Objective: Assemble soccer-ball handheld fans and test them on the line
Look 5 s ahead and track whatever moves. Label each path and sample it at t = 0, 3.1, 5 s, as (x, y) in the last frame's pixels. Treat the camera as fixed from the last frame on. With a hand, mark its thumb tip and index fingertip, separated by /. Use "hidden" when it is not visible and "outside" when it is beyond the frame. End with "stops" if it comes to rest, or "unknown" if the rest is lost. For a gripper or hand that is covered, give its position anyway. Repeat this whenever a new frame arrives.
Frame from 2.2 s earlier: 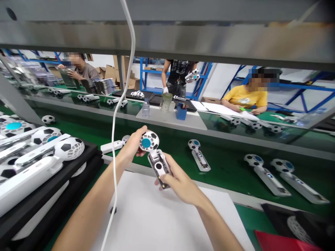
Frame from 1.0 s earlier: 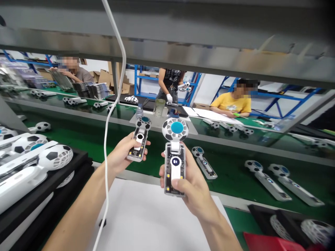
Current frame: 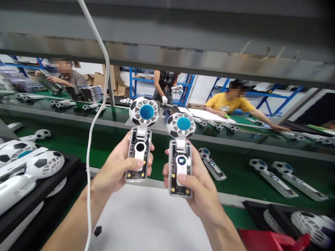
soccer-ball handheld fan: (181, 155) (194, 161) (194, 161)
soccer-ball handheld fan: (140, 139) (128, 158) (179, 157)
left hand: (147, 162)/(147, 143) (148, 151)/(138, 148) (124, 145)/(127, 142)
right hand: (177, 171)/(179, 141) (153, 174)/(153, 157) (172, 159)/(178, 156)

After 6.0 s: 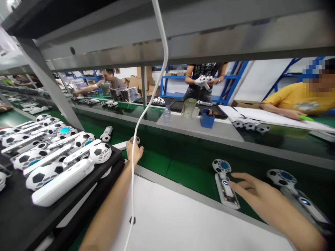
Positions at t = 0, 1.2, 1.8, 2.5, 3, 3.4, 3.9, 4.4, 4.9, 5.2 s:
soccer-ball handheld fan: (126, 144) (171, 156) (249, 204) hidden hidden hidden hidden hidden hidden hidden
soccer-ball handheld fan: (107, 134) (107, 134) (107, 134) (128, 140) (134, 142) (177, 154) (193, 152) (276, 173) (259, 166) (244, 161)
left hand: (142, 144)/(137, 138) (166, 133)/(170, 137) (176, 139)/(200, 148) (138, 143)/(132, 138) (142, 144)/(138, 140) (172, 142)/(168, 135) (182, 157)/(180, 155) (193, 163)/(213, 162) (218, 185)/(203, 153) (217, 184)/(199, 148)

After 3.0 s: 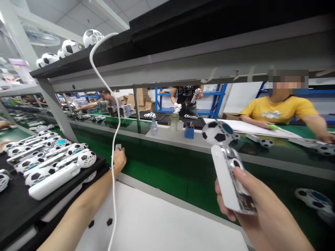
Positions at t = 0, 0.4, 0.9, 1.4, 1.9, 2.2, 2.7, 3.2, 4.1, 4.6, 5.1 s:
soccer-ball handheld fan: (228, 167) (222, 167) (218, 167) (187, 154) (168, 155) (167, 156) (169, 157) (170, 158) (201, 180) (208, 186) (214, 191)
soccer-ball handheld fan: (118, 150) (145, 157) (158, 155) (155, 151) (135, 144) (131, 143) (136, 149) (136, 150) (127, 160) (115, 155) (142, 157)
left hand: (129, 154)/(125, 150) (150, 150)/(148, 144) (158, 163)/(158, 161) (151, 160)/(163, 159) (154, 170)/(154, 152) (151, 167)/(151, 148) (152, 172)/(155, 157) (150, 170)/(154, 159) (140, 154)/(138, 155) (132, 151)/(126, 152) (150, 159)/(145, 153)
right hand: (230, 167)/(220, 177) (220, 165)/(217, 176) (218, 170)/(211, 169) (206, 166)/(192, 161) (175, 169)/(181, 155) (174, 169)/(183, 151) (172, 171)/(184, 151) (173, 170)/(183, 151) (194, 169)/(196, 170) unknown

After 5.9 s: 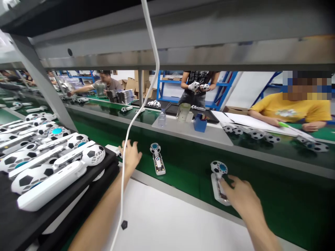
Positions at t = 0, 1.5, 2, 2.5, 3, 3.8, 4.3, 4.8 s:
soccer-ball handheld fan: (220, 183) outside stops
left hand: (142, 153)/(140, 145) (178, 149)/(192, 156) (185, 156)/(183, 153) (182, 154)/(182, 149) (182, 154)/(185, 151) (164, 140)/(173, 144) (156, 135)/(166, 140) (163, 142)/(169, 145)
right hand: (221, 177)/(225, 177) (183, 208)/(180, 170) (182, 202)/(175, 174) (181, 201)/(178, 171) (185, 199)/(186, 167) (207, 181)/(207, 177) unknown

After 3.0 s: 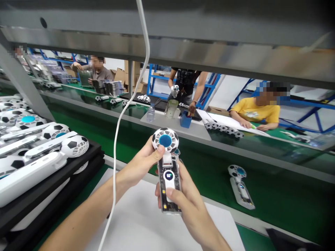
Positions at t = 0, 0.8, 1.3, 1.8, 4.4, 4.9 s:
soccer-ball handheld fan: (169, 170) (199, 174) hidden hidden (209, 195) (200, 188)
left hand: (166, 143)/(170, 141) (151, 130)/(160, 135) (143, 126)/(153, 131) (150, 132)/(155, 136) (195, 194)/(192, 185) (195, 192)/(188, 177)
right hand: (167, 183)/(170, 156) (187, 168)/(187, 164) unknown

